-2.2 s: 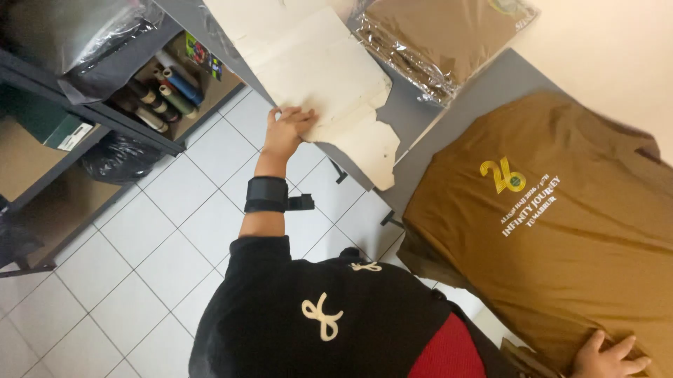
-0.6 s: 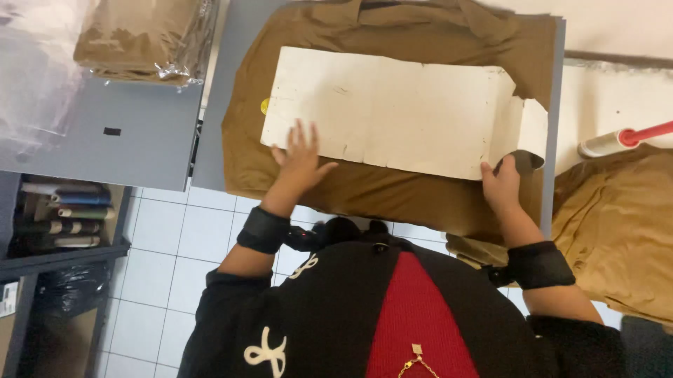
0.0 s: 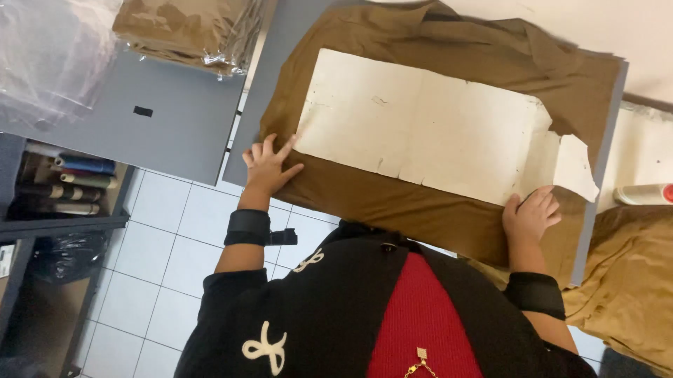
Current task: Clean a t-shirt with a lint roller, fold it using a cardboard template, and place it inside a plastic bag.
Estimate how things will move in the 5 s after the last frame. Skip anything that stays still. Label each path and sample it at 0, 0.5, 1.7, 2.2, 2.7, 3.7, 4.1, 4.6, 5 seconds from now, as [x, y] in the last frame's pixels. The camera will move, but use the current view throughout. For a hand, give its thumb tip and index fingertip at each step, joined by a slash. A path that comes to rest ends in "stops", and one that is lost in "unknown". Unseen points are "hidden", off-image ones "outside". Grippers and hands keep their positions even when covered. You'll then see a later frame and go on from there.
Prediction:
white cardboard folding template: [431, 128] [441, 131] [446, 117] [444, 111] [445, 114] [443, 100] [440, 84] stops
brown long-sleeved t-shirt: [415, 205] [415, 205] [415, 205] [415, 205] [415, 205] [415, 205] [433, 174] [421, 155] [426, 171]
left hand: [301, 167]/[285, 135] [309, 161]/[303, 143] [307, 141]/[302, 119] [310, 138]/[307, 116] [313, 140]/[309, 119] [306, 158]/[306, 141] [310, 170]/[289, 158] [304, 224]/[300, 219] [260, 189]/[269, 179]
right hand: [512, 195]/[553, 186] [525, 192]/[546, 182] [523, 183]/[540, 175] [525, 177]/[533, 161] [530, 181]/[537, 165] [534, 165]/[541, 149] [544, 189]/[575, 176] [538, 204]/[557, 205] [585, 203]/[597, 201]

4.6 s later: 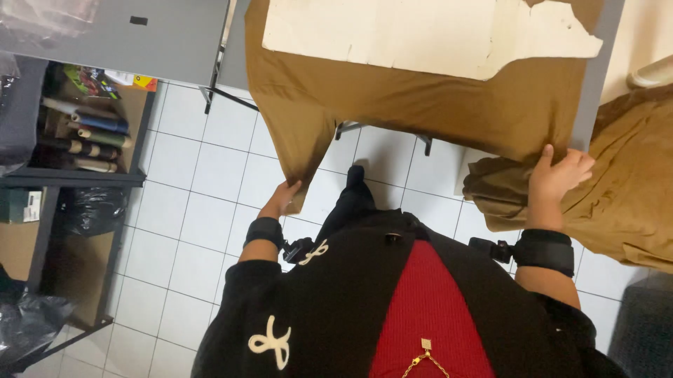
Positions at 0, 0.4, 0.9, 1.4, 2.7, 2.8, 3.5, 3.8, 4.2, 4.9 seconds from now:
brown long-sleeved t-shirt: [421, 100] [419, 109] [439, 87] [449, 69] [383, 41] [385, 35] [423, 59] [424, 58] [419, 68] [441, 56]
left hand: [301, 181]/[298, 177] [246, 139]/[257, 130] outside [321, 82]/[320, 55] [317, 86]/[317, 54] [315, 88]/[316, 56] [296, 93]/[296, 61] [297, 92]/[297, 59] [292, 99]/[293, 70] outside
right hand: [550, 151]/[571, 151] [603, 144]/[617, 142] [621, 81]/[648, 69] [530, 124]/[555, 97] outside outside [527, 117]/[533, 116] [502, 96]/[517, 100] [496, 132]/[516, 102] [568, 99]/[576, 77]

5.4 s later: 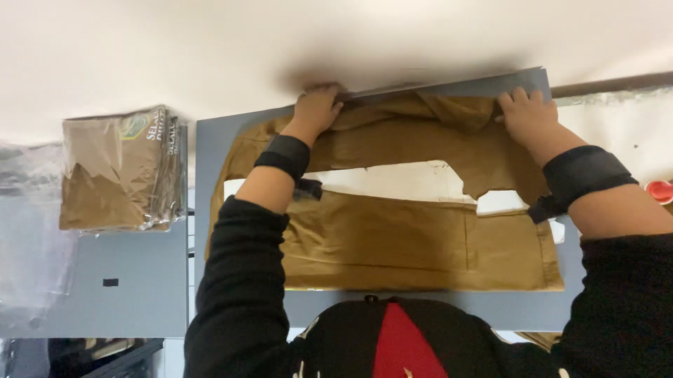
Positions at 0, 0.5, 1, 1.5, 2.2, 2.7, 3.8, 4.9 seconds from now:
white cardboard folding template: [394, 182] [394, 182] [394, 182] [394, 182] [394, 182] [394, 182] [394, 182] [255, 205]
brown long-sleeved t-shirt: [400, 215] [398, 202] [395, 221] [388, 217] [373, 232] [372, 244] [379, 221] [389, 220]
left hand: [339, 105]/[338, 92] [298, 88]/[295, 83] [283, 300]/[285, 277] [293, 302]/[297, 281] [295, 293]/[276, 263] [280, 261]/[287, 250] [277, 265]/[267, 241] [236, 240]/[234, 246]
right hand: [498, 121]/[504, 103] [504, 109]/[501, 105] [528, 232]/[527, 228] [424, 260]/[430, 248] outside outside [499, 239]/[497, 211] [508, 261]/[511, 240]

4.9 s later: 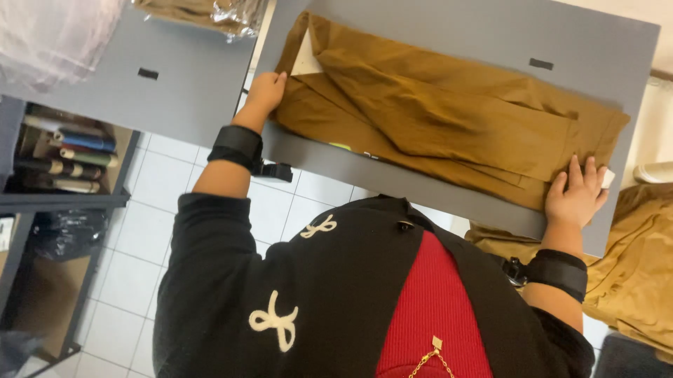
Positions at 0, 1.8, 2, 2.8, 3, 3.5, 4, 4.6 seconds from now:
white cardboard folding template: [305, 60] [176, 45] [167, 45] [141, 50] stops
brown long-sleeved t-shirt: [447, 113] hidden hidden [465, 117] [463, 120] [473, 126] [452, 130] [467, 129]
left hand: [287, 76]/[280, 83] [184, 84]/[143, 58] [183, 88]/[153, 59] [268, 113]/[269, 85] [322, 136]/[322, 107] [314, 128]/[319, 107] [315, 122]/[317, 103] [322, 121]/[324, 100]

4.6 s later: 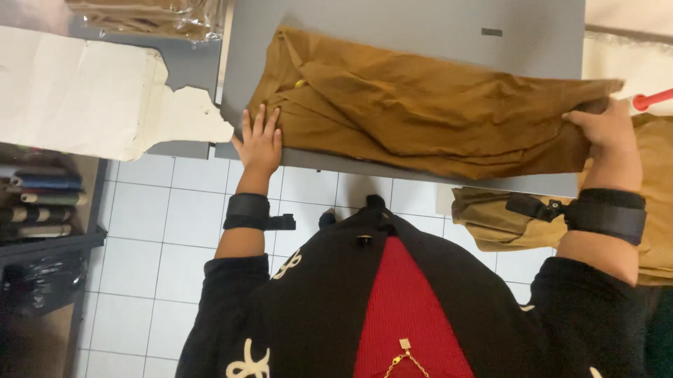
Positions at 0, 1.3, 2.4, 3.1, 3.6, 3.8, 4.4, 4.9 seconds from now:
brown long-sleeved t-shirt: [426, 110] [366, 102] [357, 101] [431, 92] [391, 94] [391, 91] [373, 121] [397, 104]
left hand: [278, 132]/[276, 109] [348, 149]/[361, 128] [348, 160]/[362, 139] [309, 169]/[318, 151] [315, 167]/[325, 149] [309, 165]/[321, 153] [292, 165]/[283, 128] [293, 157]/[287, 119]
right hand: [566, 114]/[574, 97] [479, 67]/[485, 49] [438, 113]/[443, 103] [484, 56]/[503, 22] [331, 115]/[327, 97] [316, 144]/[326, 110] [374, 178]/[347, 165] [474, 51]/[483, 28]

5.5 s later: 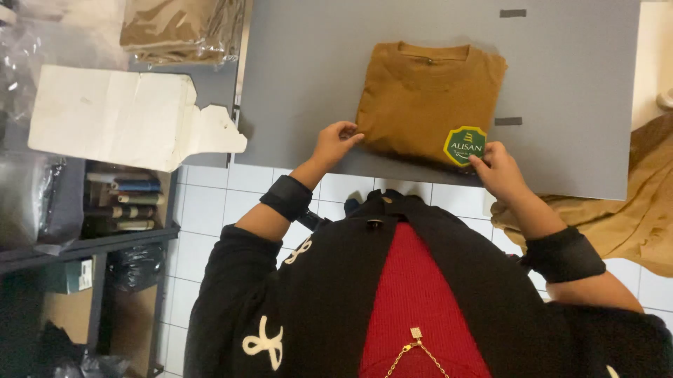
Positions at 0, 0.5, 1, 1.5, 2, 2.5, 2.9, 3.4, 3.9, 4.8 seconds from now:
brown long-sleeved t-shirt: [431, 105] [428, 109] [426, 109] [506, 109] [485, 105] [489, 126] [502, 105] [502, 95] [487, 139] [479, 188]
clear plastic bag: hidden hidden hidden hidden hidden outside outside [298, 87] [332, 111] [306, 96]
left hand: [361, 136]/[355, 128] [358, 141]/[350, 139] [328, 166]/[344, 152] [166, 95]/[167, 76] [147, 27]/[139, 22] outside outside [327, 130]/[338, 129] [329, 187]/[337, 148] [338, 173]/[359, 148]
right hand: [473, 157]/[484, 150] [465, 169]/[467, 144] [482, 158]/[477, 147] [443, 161]/[456, 126] [457, 158]/[472, 133] [447, 172]/[462, 137] [469, 158]/[488, 133] [441, 139]/[460, 109] [470, 201]/[473, 187] [467, 257]/[463, 201]

